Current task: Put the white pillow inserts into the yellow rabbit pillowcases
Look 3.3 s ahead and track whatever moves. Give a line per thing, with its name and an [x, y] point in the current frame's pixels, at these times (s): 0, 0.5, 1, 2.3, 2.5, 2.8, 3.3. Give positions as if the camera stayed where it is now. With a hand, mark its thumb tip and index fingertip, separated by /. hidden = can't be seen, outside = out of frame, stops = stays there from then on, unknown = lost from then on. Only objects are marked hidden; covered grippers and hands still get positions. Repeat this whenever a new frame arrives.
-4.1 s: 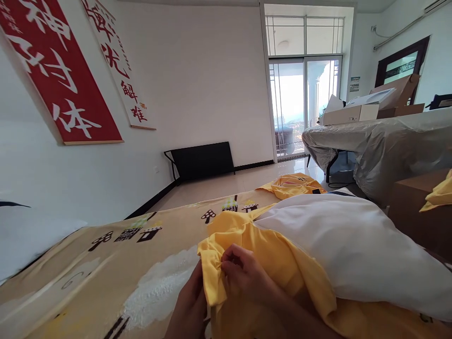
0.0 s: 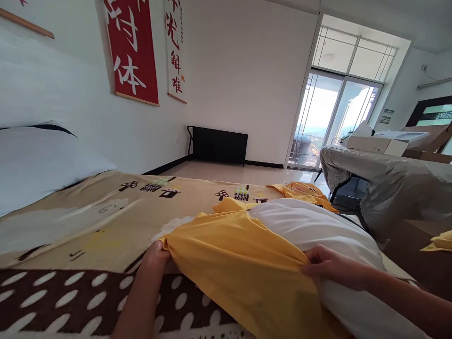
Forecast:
yellow rabbit pillowcase: hidden [238, 260] [249, 247] [263, 259] [265, 261] stops
white pillow insert: [328, 245] [328, 245] [355, 258] [356, 245] stops

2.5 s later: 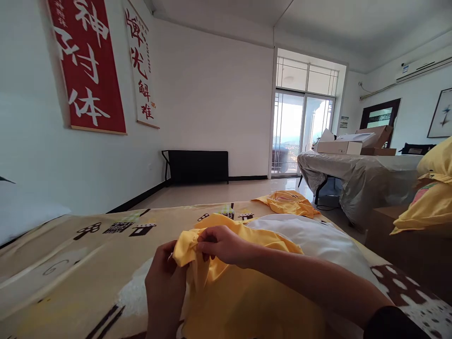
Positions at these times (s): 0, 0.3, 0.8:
left hand: [192, 256]/[184, 245] [190, 250]/[191, 250] [192, 249]/[185, 263]

